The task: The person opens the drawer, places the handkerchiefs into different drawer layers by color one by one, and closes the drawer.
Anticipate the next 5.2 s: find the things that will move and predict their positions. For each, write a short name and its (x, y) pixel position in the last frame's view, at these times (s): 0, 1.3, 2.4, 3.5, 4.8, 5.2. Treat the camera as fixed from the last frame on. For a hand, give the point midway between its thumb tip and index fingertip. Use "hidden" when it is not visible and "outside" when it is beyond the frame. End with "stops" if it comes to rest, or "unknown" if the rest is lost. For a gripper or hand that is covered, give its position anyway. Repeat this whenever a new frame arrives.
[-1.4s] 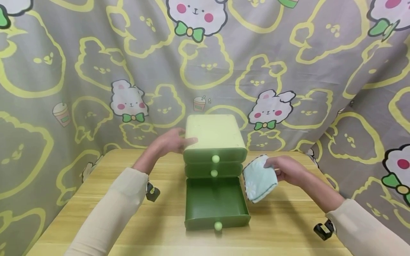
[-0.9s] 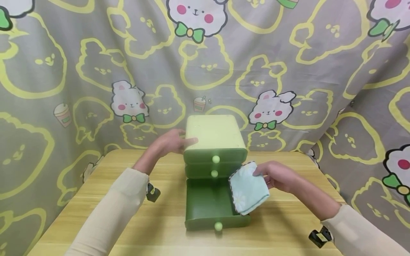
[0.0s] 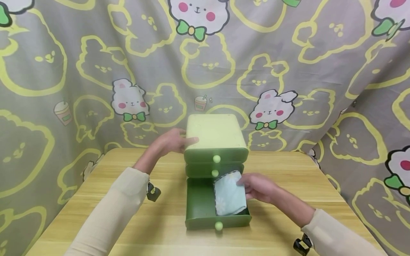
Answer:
light blue folded handkerchief: (229, 193) (216, 197) (214, 192) stops
green plastic drawer with round knob: (217, 206) (217, 206) (217, 206) (217, 206) (218, 202) (216, 197)
right hand: (235, 186) (224, 190) (227, 186) (223, 210) (219, 222) (218, 212)

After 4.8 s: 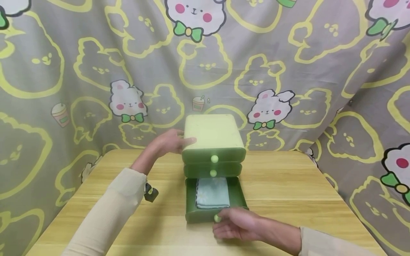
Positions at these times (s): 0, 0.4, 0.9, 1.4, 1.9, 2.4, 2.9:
green plastic drawer with round knob: (216, 202) (215, 197) (213, 192) (212, 186) (212, 183) (212, 182) hidden
right hand: (217, 222) (216, 212) (213, 201) (212, 192) (212, 187) (212, 187) unknown

